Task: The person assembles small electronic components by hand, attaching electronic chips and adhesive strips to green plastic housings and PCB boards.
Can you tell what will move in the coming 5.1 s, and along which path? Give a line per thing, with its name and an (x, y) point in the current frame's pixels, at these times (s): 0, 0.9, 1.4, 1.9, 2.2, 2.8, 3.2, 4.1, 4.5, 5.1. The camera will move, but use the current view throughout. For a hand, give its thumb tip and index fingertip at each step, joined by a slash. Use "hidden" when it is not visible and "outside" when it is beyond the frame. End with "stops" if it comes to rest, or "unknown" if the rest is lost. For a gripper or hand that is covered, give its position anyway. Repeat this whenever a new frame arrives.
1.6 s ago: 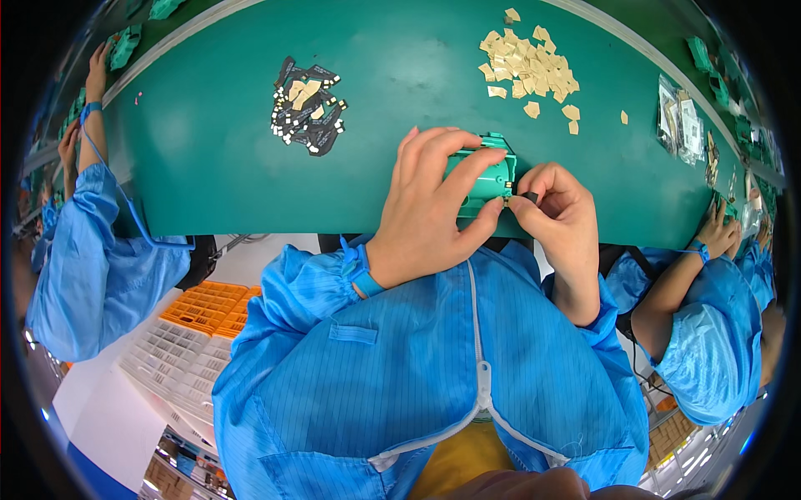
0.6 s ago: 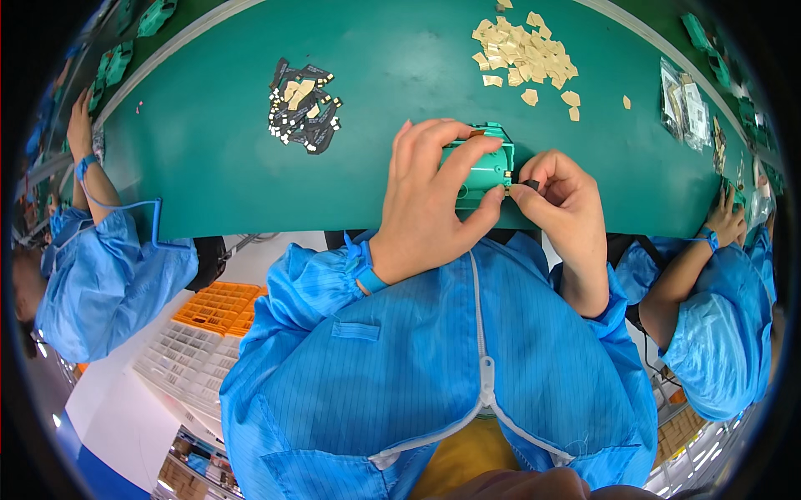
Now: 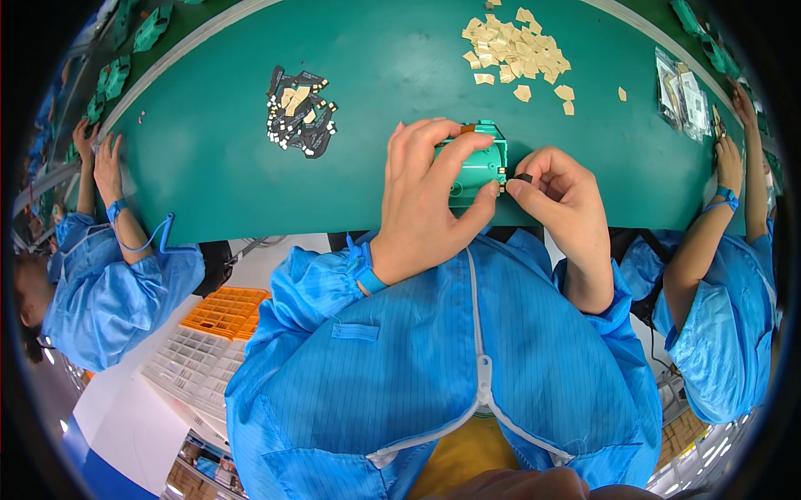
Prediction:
green plastic housing: (476, 164) (473, 163) (476, 173) (475, 168) (474, 177) (483, 177) (496, 186) stops
black flexible circuit strip: (521, 179) (516, 172) (509, 175) (512, 166) (510, 183) (507, 190) (508, 205) (499, 212) stops
left hand: (480, 187)/(485, 141) (475, 185)/(477, 137) (495, 206)/(482, 140) (492, 197)/(478, 130) (495, 209)/(478, 136) (488, 214)/(480, 137) (485, 227)/(482, 151) (472, 220)/(485, 158) unknown
right hand: (510, 185)/(525, 187) (509, 179)/(523, 183) (508, 178)/(521, 177) (510, 173)/(518, 172) (520, 183)/(522, 183) (516, 195)/(517, 190) (510, 211)/(517, 212) (505, 219)/(515, 220) stops

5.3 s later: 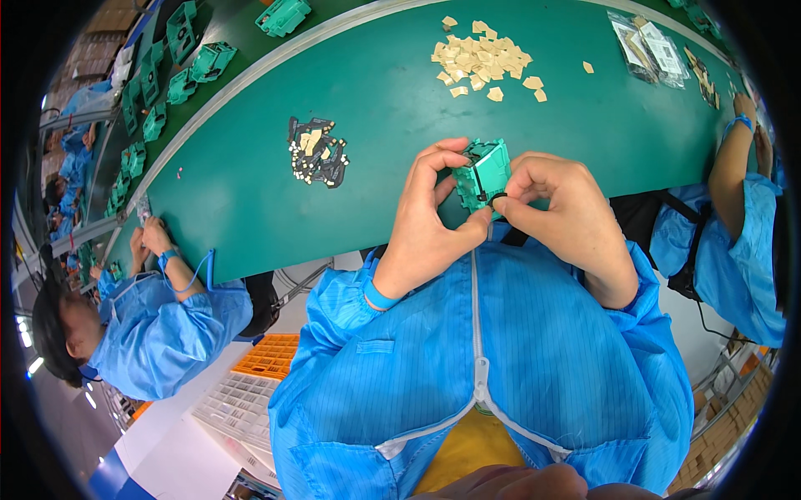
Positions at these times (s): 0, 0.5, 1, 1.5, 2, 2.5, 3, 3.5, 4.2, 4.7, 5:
green plastic housing: (483, 175) (481, 176) (488, 175) (471, 168) (463, 133) outside outside stops
black flexible circuit strip: (494, 197) (486, 199) (522, 184) (511, 175) hidden hidden hidden hidden hidden hidden hidden
black flexible circuit strip: hidden hidden hidden hidden hidden hidden hidden (335, 141) (416, 86) (503, 65) (503, 60)
beige adhesive backing paper: hidden hidden hidden hidden hidden hidden hidden (337, 144) (418, 84) (496, 57) (498, 52)
left hand: (476, 213)/(468, 158) (478, 215)/(467, 158) (499, 227)/(482, 145) (484, 207)/(464, 150) (473, 214)/(431, 152) (368, 193)/(339, 171) (335, 126)/(320, 124) (327, 132)/(320, 129) (411, 91)/(411, 78) (490, 65)/(487, 53) (494, 65)/(488, 45)
right hand: (501, 202)/(514, 203) (496, 198)/(512, 168) (523, 162)/(523, 143) (518, 173)/(507, 131) (509, 145)/(487, 80) outside (472, 68)/(469, 52) (503, 100)/(499, 90) (500, 58)/(494, 56) (506, 56)/(502, 60) (512, 49)/(505, 53)

